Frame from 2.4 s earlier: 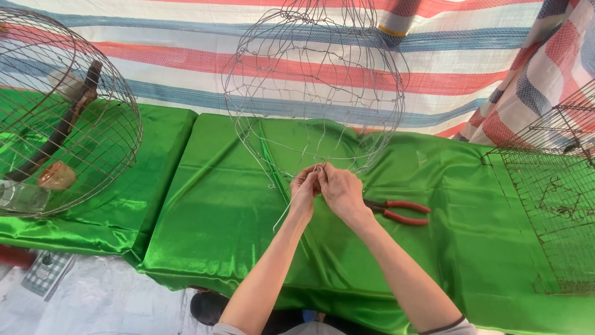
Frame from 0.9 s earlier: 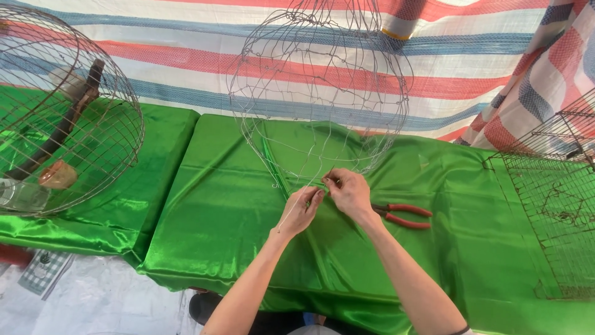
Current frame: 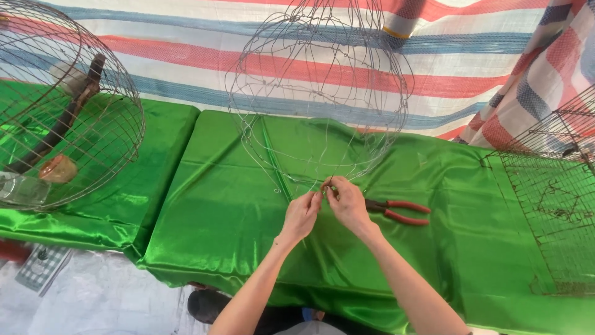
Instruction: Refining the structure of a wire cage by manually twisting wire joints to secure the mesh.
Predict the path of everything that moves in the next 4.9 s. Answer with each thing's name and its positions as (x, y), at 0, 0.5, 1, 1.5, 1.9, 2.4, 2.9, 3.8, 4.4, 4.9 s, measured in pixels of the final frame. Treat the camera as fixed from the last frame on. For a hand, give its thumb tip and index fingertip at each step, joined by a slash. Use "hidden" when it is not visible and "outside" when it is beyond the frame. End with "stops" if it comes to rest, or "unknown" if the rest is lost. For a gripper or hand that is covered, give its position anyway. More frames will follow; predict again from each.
left hand: (319, 196)/(320, 206) (335, 173)/(331, 164) (333, 165)/(325, 164) (319, 163)/(316, 156) (327, 164)/(319, 156) (325, 157)/(320, 155) (326, 156)/(321, 155) (326, 150)/(321, 148) (328, 145)/(322, 144) (328, 146)/(323, 142)
right hand: (329, 190)/(323, 187) (325, 190)/(324, 188) (323, 189)/(323, 188) (320, 190)/(316, 190) (317, 188)/(316, 189) (315, 178)/(312, 180) (316, 182)/(313, 177) (320, 185)/(324, 168) (317, 181)/(314, 171) (305, 204)/(301, 197)

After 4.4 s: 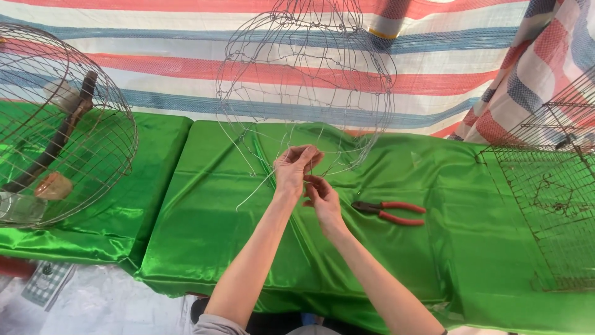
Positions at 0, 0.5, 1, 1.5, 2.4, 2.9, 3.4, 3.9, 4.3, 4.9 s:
left hand: (316, 149)/(310, 147) (316, 149)/(311, 146) (316, 150)/(312, 149) (317, 150)/(313, 149) (314, 151)/(310, 149) (314, 157)/(310, 155) (315, 157)/(311, 157) (319, 153)/(314, 153) (319, 154)/(315, 153) (326, 158)/(322, 157)
right hand: (308, 184)/(304, 175) (297, 208)/(293, 201) (296, 215)/(296, 204) (297, 209)/(294, 206) (297, 207)/(300, 210) (288, 196)/(293, 203) (289, 195)/(292, 202) (292, 192)/(291, 197) stops

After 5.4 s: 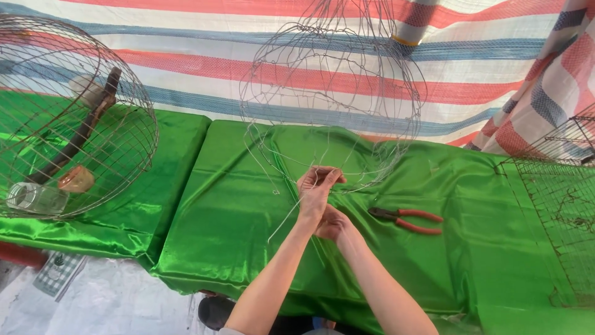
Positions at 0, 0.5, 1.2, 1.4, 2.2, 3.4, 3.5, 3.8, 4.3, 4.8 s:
right hand: (308, 204)/(306, 203) (313, 202)/(312, 204) (313, 203)/(311, 206) (310, 202)/(310, 207) (315, 207)/(318, 211) (343, 201)/(333, 189) (335, 203)/(331, 185) (321, 205)/(324, 183) (327, 199)/(330, 191) (324, 202)/(327, 190)

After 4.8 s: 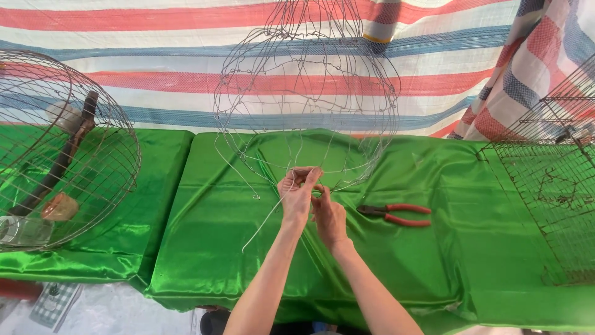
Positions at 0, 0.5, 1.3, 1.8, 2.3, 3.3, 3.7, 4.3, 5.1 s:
left hand: (321, 166)/(317, 168) (313, 171)/(310, 173) (311, 178)/(307, 177) (314, 180)/(311, 177) (315, 182)/(314, 174) (315, 183)/(315, 178) (313, 184)/(314, 179) stops
right hand: (313, 201)/(314, 189) (312, 190)/(306, 186) (347, 175)/(335, 158) (331, 191)/(348, 150) (327, 179)/(348, 145) (344, 190)/(347, 174) (341, 151)/(337, 129) (336, 147)/(317, 130) (358, 137)/(349, 119)

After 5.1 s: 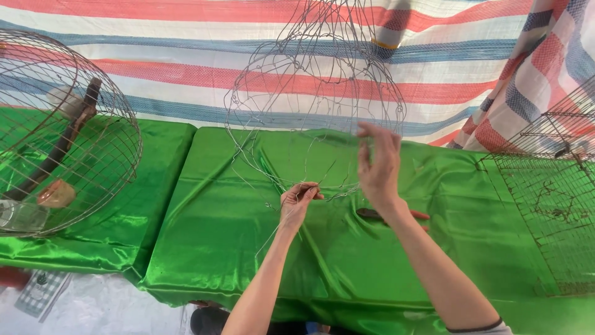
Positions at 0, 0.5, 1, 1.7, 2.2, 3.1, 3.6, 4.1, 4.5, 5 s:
left hand: (316, 189)/(317, 184) (317, 187)/(318, 183) (318, 186)/(318, 182) (317, 188)/(317, 184) (316, 188)/(316, 185) (318, 178)/(319, 174) (319, 174)/(319, 168) (320, 176)/(319, 168) (318, 177)/(318, 169) (315, 178)/(315, 171)
right hand: (366, 142)/(358, 123) (354, 148)/(348, 140) (352, 147)/(346, 141) (350, 148)/(341, 139) (334, 150)/(328, 131) (341, 258)/(330, 256) (334, 207)/(327, 204) (342, 162)/(355, 125) (350, 168)/(349, 141) (330, 200)/(324, 194)

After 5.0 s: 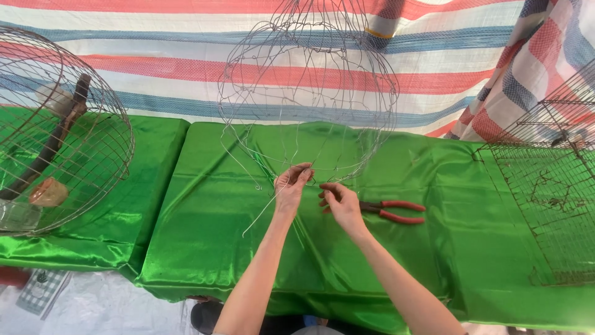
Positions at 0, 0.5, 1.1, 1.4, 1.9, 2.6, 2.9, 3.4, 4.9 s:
left hand: (311, 171)/(310, 164) (313, 162)/(312, 157) (313, 160)/(312, 154) (314, 161)/(312, 154) (313, 165)/(314, 160) (311, 196)/(314, 185) (299, 164)/(298, 147) (287, 134)/(292, 139) (306, 118)/(310, 117)
right hand: (327, 194)/(321, 187) (314, 185)/(312, 178) (330, 192)/(331, 183) (340, 183)/(336, 175) (328, 112)/(321, 100) (317, 127)/(309, 123) (311, 130)/(305, 126) (311, 137)/(309, 143) (309, 137)/(311, 138)

